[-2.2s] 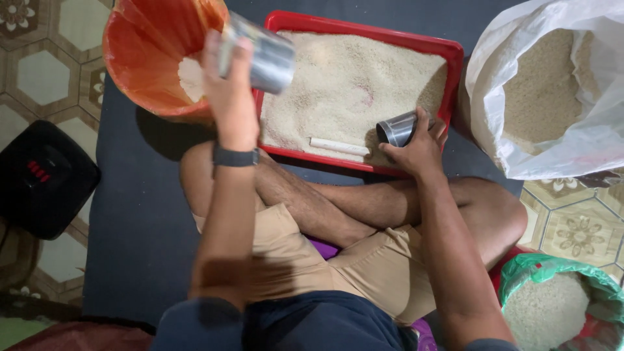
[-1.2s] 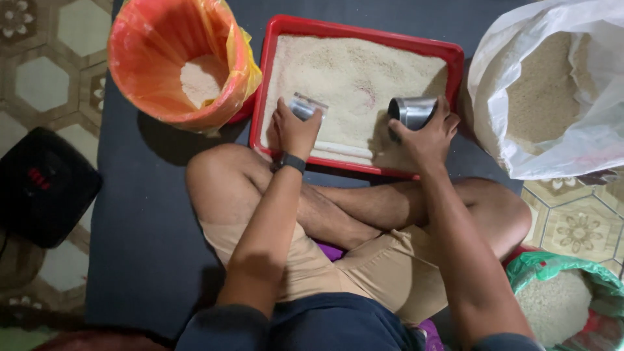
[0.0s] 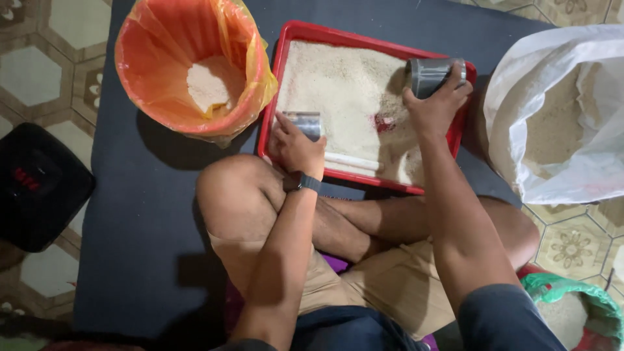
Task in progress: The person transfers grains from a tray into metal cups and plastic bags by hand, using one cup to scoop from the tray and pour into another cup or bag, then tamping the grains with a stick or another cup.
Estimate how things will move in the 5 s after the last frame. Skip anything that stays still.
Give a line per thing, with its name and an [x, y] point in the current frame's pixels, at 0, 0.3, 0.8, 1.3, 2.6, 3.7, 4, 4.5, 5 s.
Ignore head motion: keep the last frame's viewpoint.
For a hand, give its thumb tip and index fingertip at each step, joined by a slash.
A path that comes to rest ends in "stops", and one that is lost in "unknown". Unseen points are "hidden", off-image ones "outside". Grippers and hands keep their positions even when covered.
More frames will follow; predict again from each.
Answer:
small steel cup: [301, 127] [314, 116] [358, 95] [414, 91] [387, 105] stops
large steel cup: [434, 78] [366, 93] [377, 110] [445, 98] [446, 61] [448, 56] [450, 54] [445, 55] [430, 56]
white stick: [349, 161] [349, 161] [349, 161] [349, 161] [358, 158] [355, 161] [361, 154] [370, 133] [334, 96]
left hand: [321, 137]/[276, 112] [334, 132]/[287, 105] [365, 109]/[308, 78] [374, 101]/[382, 82] [363, 167]/[356, 161] [362, 170]/[350, 173] [367, 163]/[362, 157] [370, 138]/[373, 120] [333, 107]/[328, 87]
right hand: [409, 93]/[456, 61] [350, 120]/[379, 80] [388, 102]/[394, 104] [461, 116]/[463, 98] [422, 86]/[486, 40] [417, 82]/[483, 35] [423, 84]/[482, 32] [417, 82]/[475, 33] [403, 85]/[452, 33]

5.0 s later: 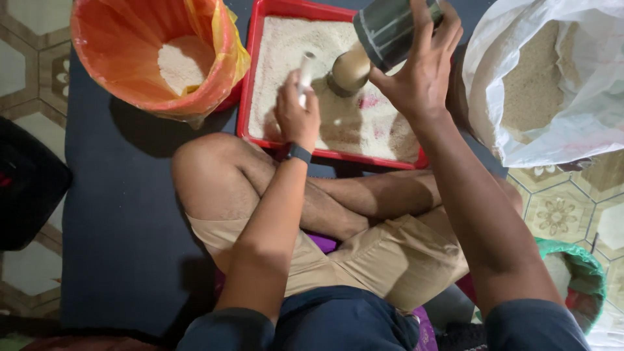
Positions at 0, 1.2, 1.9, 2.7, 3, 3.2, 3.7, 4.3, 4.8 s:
large steel cup: [395, 27] [400, 115] [357, 116] [407, 66] [405, 57] [402, 55] [398, 43] [395, 54] [396, 108]
white stick: [305, 78] [292, 101] [283, 104] [283, 104] [283, 104] [287, 101] [297, 99] [295, 85] [340, 60]
left hand: [307, 90]/[300, 70] [296, 115]/[291, 115] [328, 100]/[333, 102] [338, 111]/[342, 91] [310, 97]/[306, 79] [289, 108]/[289, 100] [297, 111]/[293, 111] [296, 103]/[290, 86] [328, 69]/[333, 52]
right hand: [373, 60]/outside [372, 124]/[421, 100] [332, 126]/[376, 107] [385, 87]/[442, 46] [383, 86]/[428, 36] [380, 88]/[423, 35] [375, 80]/[415, 22] [377, 91]/[397, 50] [371, 135]/[407, 93]

